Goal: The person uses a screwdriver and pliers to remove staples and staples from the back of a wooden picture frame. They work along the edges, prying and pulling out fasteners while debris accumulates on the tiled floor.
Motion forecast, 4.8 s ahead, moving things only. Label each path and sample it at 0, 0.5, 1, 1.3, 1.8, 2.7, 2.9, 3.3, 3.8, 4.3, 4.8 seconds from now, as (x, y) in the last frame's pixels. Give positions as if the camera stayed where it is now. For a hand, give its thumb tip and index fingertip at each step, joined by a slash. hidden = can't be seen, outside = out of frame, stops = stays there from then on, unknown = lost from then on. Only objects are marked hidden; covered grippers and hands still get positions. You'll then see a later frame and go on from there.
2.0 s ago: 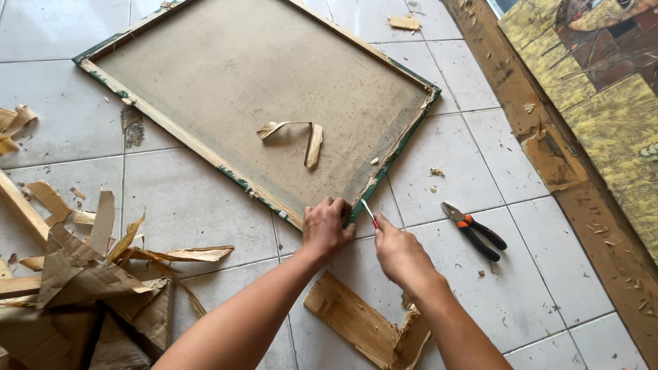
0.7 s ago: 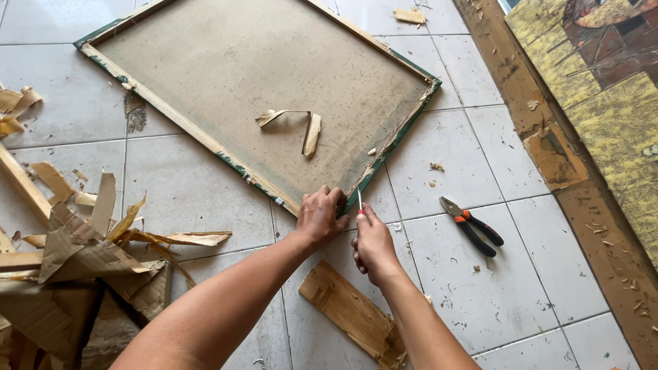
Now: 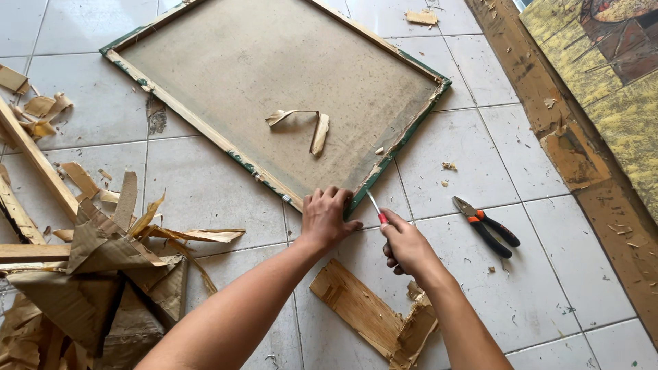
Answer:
wooden picture frame with green-edged canvas: (276, 82) (274, 84) (274, 87) (275, 88) (276, 90) (263, 91) (262, 91) (251, 93) (259, 93) (260, 82) (262, 83)
screwdriver with red and gray handle: (382, 218) (367, 227) (369, 222) (366, 212) (367, 217) (366, 220) (364, 210) (358, 214) (352, 198) (364, 213) (361, 204)
left hand: (358, 226)/(350, 199) (344, 222)/(336, 212) (354, 221)/(346, 211) (354, 222)/(346, 210) (357, 219)/(345, 208) (353, 219)/(345, 204) (352, 217)/(344, 203) (350, 217)/(343, 201) (347, 229)/(341, 210) (348, 210)/(341, 195) (347, 212)/(342, 195)
right hand: (382, 227)/(380, 214) (370, 234)/(367, 216) (373, 234)/(371, 218) (370, 231)/(369, 215) (371, 229)/(369, 214) (367, 228)/(367, 212) (367, 227)/(366, 208) (355, 219)/(360, 209) (350, 194)/(353, 187) (365, 221)/(366, 206) (365, 196)/(351, 193)

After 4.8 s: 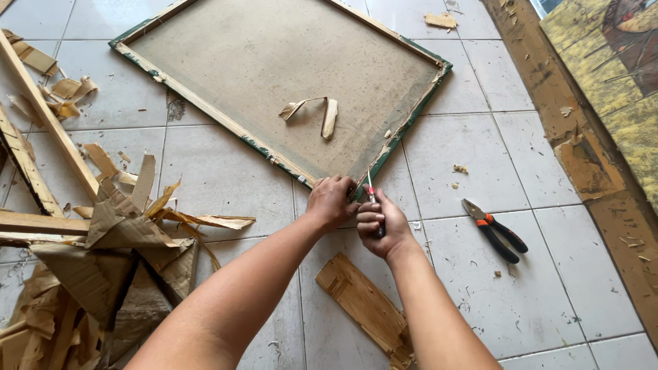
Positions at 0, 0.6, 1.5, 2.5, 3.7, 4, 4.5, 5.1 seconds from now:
wooden picture frame with green-edged canvas: (283, 74) (281, 74) (279, 81) (277, 80) (264, 80) (264, 84) (265, 78) (263, 74)
screwdriver with red and gray handle: (373, 198) (366, 219) (353, 195) (346, 197) (350, 206) (348, 207) (350, 201) (354, 213)
left hand: (358, 206)/(354, 190) (355, 209)/(344, 198) (354, 206)/(345, 199) (350, 210)/(344, 198) stops
right hand: (377, 191)/(363, 187) (365, 228)/(362, 209) (368, 219)/(366, 205) (349, 216)/(355, 204) (360, 222)/(363, 205) (350, 217)/(357, 204) (354, 224)/(357, 202) (363, 206)/(363, 225)

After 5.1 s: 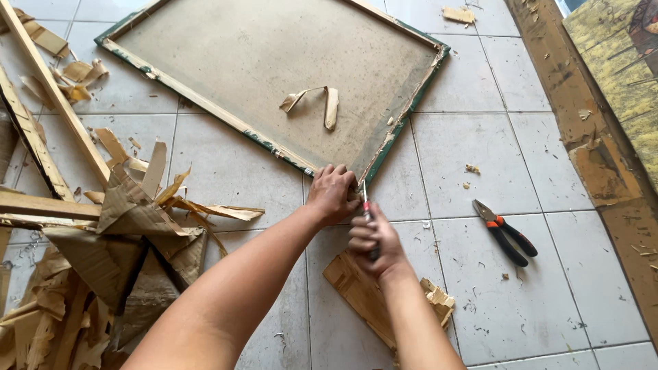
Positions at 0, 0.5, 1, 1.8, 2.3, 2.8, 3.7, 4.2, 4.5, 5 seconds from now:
screwdriver with red and gray handle: (368, 213) (403, 270) stops
pliers with black and orange handles: (502, 230) (502, 230) (447, 204) (400, 184) (402, 202) (415, 170) (403, 179) stops
right hand: (374, 204)/(373, 223) (442, 218)/(442, 208) (440, 208)/(436, 224) (396, 195)/(412, 192) (393, 178)/(402, 201) (408, 175)/(417, 186) (393, 163)/(398, 184) (405, 182)/(416, 179) (409, 179)/(418, 179) (394, 189)/(414, 184)

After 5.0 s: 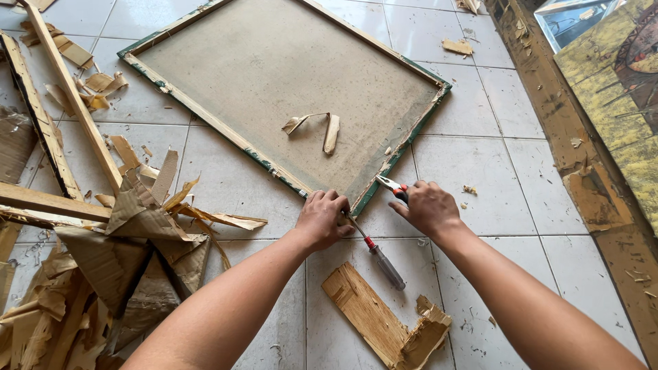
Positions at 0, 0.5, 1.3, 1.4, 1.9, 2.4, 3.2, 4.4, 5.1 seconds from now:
pliers with black and orange handles: (400, 191) (403, 190) (403, 207) (402, 207) (395, 206) (385, 213) (382, 213) (382, 215) (389, 233)
right hand: (391, 205)/(411, 201) (404, 199)/(413, 195) (391, 190)/(398, 208) (394, 189)/(396, 206) (395, 214)/(406, 215) (392, 222)/(394, 212) (394, 222)/(395, 214) (395, 225)/(392, 219) (375, 223)/(377, 233)

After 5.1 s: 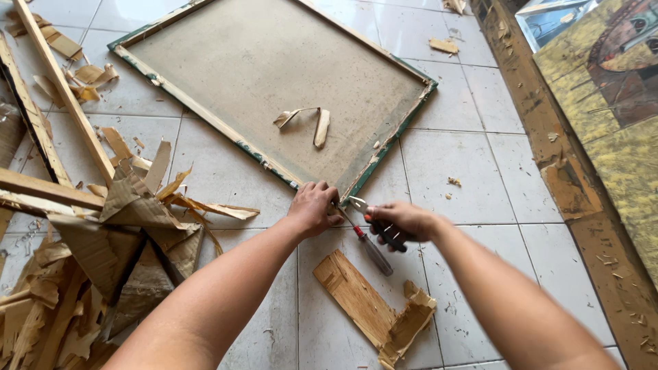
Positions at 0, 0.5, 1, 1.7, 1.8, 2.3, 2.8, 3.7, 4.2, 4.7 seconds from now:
screwdriver with red and gray handle: (367, 243) (367, 243) (368, 242) (377, 273) stops
pliers with black and orange handles: (377, 221) (406, 211) (413, 219) stops
left hand: (339, 221)/(334, 203) (334, 224)/(337, 205) (331, 222)/(337, 207) (331, 220)/(334, 209) (332, 220)/(334, 209) (340, 228)/(340, 211) (333, 221)/(338, 221) (337, 221)/(338, 215) (336, 222)/(343, 219) (337, 223)/(336, 209)
right hand: (364, 212)/(367, 221) (404, 220)/(414, 219) (367, 255)/(365, 249) (349, 208)/(362, 203) (348, 208)/(360, 202) (353, 204)/(358, 202) (354, 209)/(355, 203) (351, 221)/(353, 211) (352, 213)/(354, 207) (358, 211)/(358, 204)

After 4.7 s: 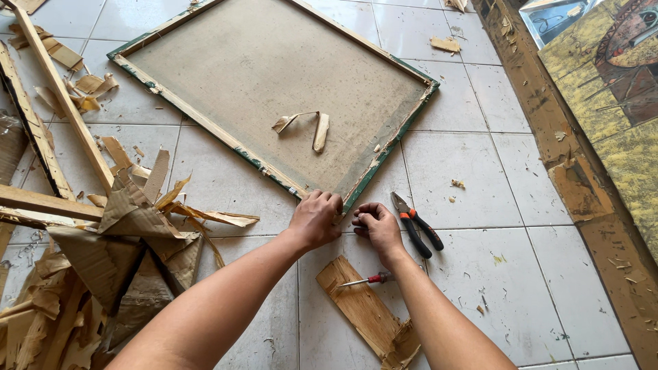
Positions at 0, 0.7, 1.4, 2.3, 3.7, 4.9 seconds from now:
left hand: (337, 228)/(336, 213) (348, 215)/(347, 211) (349, 219)/(353, 216) (335, 218)/(337, 207) (339, 216)/(343, 205) (341, 222)/(345, 211)

